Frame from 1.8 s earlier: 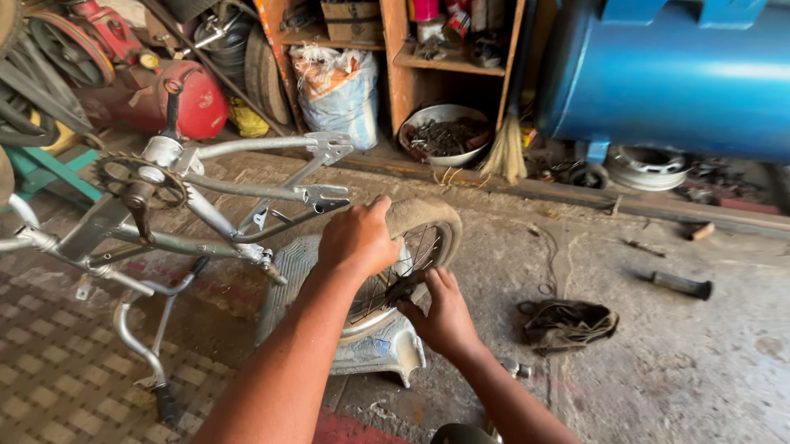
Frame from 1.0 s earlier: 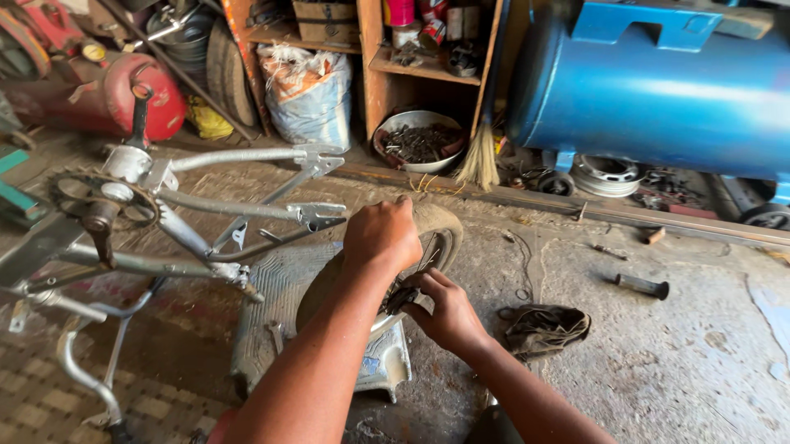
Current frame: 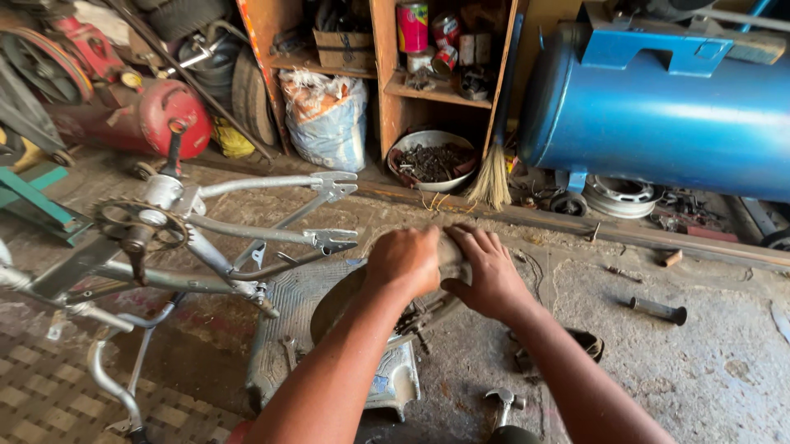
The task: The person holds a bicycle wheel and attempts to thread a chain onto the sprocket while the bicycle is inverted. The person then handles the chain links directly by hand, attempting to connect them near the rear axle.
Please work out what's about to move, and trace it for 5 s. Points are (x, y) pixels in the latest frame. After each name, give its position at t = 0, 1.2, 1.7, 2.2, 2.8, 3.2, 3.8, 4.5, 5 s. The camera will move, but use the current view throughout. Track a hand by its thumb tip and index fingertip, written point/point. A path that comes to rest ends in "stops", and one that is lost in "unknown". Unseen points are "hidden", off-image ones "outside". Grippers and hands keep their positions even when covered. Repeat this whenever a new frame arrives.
small bicycle wheel with sprocket: (393, 296) (365, 200) (344, 198) (341, 191) (331, 190) (328, 192) (349, 210) stops
left hand: (427, 265)/(426, 245) (288, 177)/(268, 145) (351, 261)/(351, 280) (355, 257)/(362, 268) (353, 255)/(355, 274) (315, 171)/(251, 98) (296, 177)/(275, 150) (290, 171)/(270, 146) (293, 172)/(277, 138)
right hand: (448, 285)/(453, 227) (408, 166)/(432, 116) (388, 163)/(407, 118) (378, 162)/(396, 112) (338, 156)/(341, 111) (314, 158)/(315, 115) (366, 163)/(360, 154) (358, 167)/(357, 159) (355, 165)/(356, 158)

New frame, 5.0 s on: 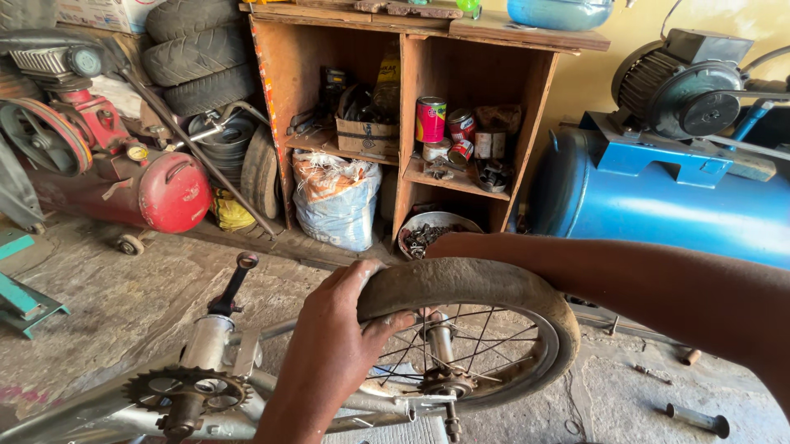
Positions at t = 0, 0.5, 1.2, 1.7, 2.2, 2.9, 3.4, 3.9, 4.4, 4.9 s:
small bicycle wheel with sprocket: (442, 338) (439, 335) (439, 338) (471, 324) (496, 322) (481, 330) (454, 334) (447, 338) (452, 342) (444, 334)
left hand: (412, 318)/(390, 272) (412, 320)/(387, 264) (410, 322)/(386, 277) (440, 300)/(407, 262) (456, 300)/(428, 242) (451, 305)/(423, 251) (446, 299)/(410, 255) (442, 308)/(411, 263) (432, 309)/(402, 262) (430, 305)/(397, 256)
right hand: (421, 267)/(414, 254) (417, 266)/(411, 253) (431, 271)/(426, 263) (492, 264)/(482, 261) (497, 275)/(490, 274) (510, 231)/(486, 243) (553, 312)/(512, 256) (547, 322)/(512, 265) (526, 321)/(550, 250) (469, 414)/(460, 388)

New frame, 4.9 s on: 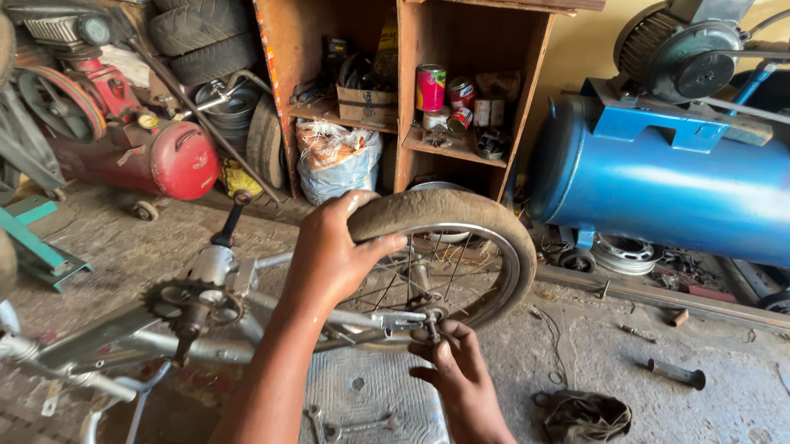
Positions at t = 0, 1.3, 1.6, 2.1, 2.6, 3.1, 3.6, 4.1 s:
small bicycle wheel with sprocket: (420, 274) (414, 276) (415, 276) (416, 275) (416, 273) (412, 271) (404, 277) (396, 288)
left hand: (402, 241)/(374, 200) (399, 251)/(376, 209) (387, 250)/(366, 208) (371, 257)/(348, 210) (365, 259)/(347, 210) (357, 257)/(336, 212) (350, 251)/(313, 199) (352, 252)/(314, 208)
right hand: (443, 345)/(439, 328) (447, 347)/(427, 340) (447, 343)/(432, 339) (437, 345)/(432, 345) (655, 290)/(616, 281) (629, 214)/(562, 223) (594, 200)/(521, 213) (473, 208)/(459, 194)

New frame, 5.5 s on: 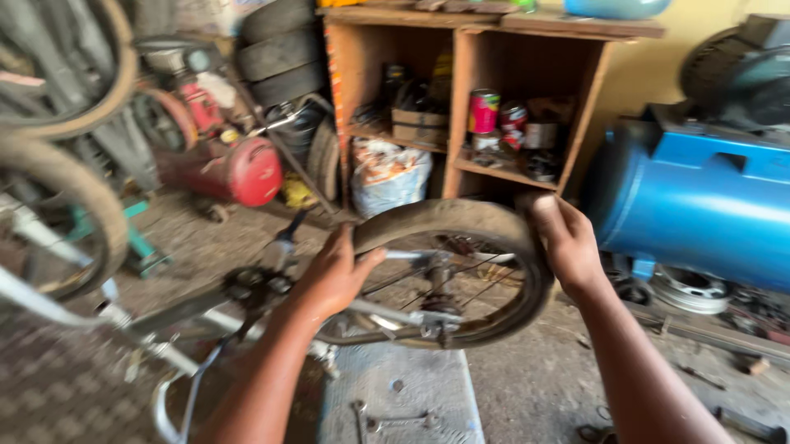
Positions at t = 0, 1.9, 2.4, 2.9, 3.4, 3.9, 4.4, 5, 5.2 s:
small bicycle wheel with sprocket: (438, 274) (440, 254) (449, 245) (460, 250) (467, 248) (485, 240) stops
silver bicycle frame: (249, 311) (290, 312) (296, 302) (300, 302) (303, 294) stops
right hand: (530, 204)/(518, 203) (419, 226)/(404, 181) (476, 170)/(478, 148) (462, 174)/(464, 168) (476, 176)/(477, 166) outside outside outside outside

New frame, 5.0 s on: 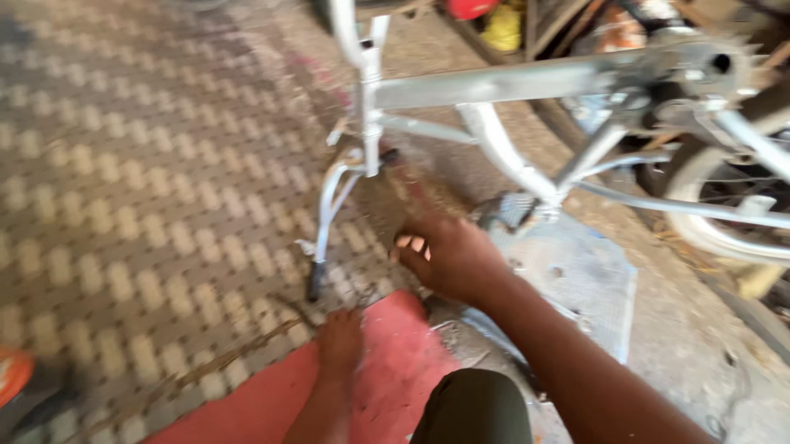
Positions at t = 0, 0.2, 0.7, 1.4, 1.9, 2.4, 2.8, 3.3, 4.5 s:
rusty bicycle chain: (352, 308) (362, 300) (658, 105) outside outside outside outside outside outside
left hand: (355, 328)/(355, 313) (357, 312)/(360, 296) (549, 127)/(560, 91) outside outside outside outside/(764, 117) outside (685, 29)/(627, 23)
right hand: (396, 254)/(400, 242) (423, 251)/(426, 237) (581, 127)/(585, 109) outside outside outside unknown

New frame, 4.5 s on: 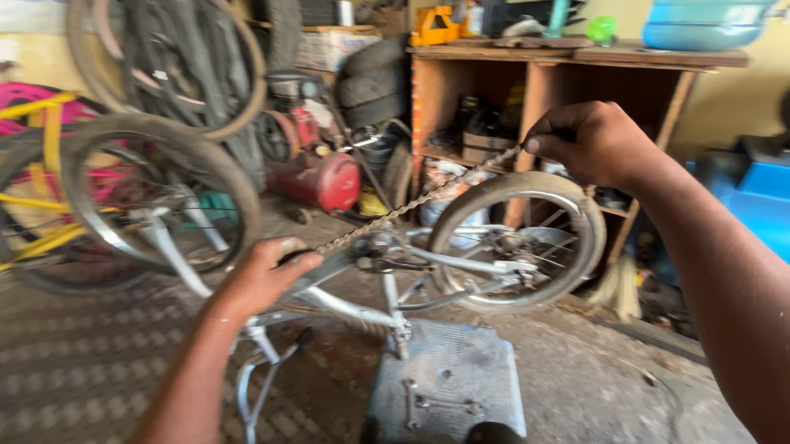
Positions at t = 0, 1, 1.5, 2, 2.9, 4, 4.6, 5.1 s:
rusty bicycle chain: (383, 222) (424, 226) (423, 236) (426, 236) (411, 235) (412, 246) stops
left hand: (319, 257)/(309, 254) (360, 216)/(350, 212) (364, 226)/(354, 220) (365, 219)/(359, 214) (343, 238)/(338, 231) (374, 282)/(382, 282) (422, 281)/(408, 282) (424, 277)/(416, 279)
right hand: (532, 152)/(535, 146) (551, 249)/(550, 247) (538, 273)/(535, 276) (532, 285)/(531, 288) (532, 275)/(532, 270) (412, 308)/(405, 312) (453, 310)/(446, 309) (445, 305)/(446, 303)

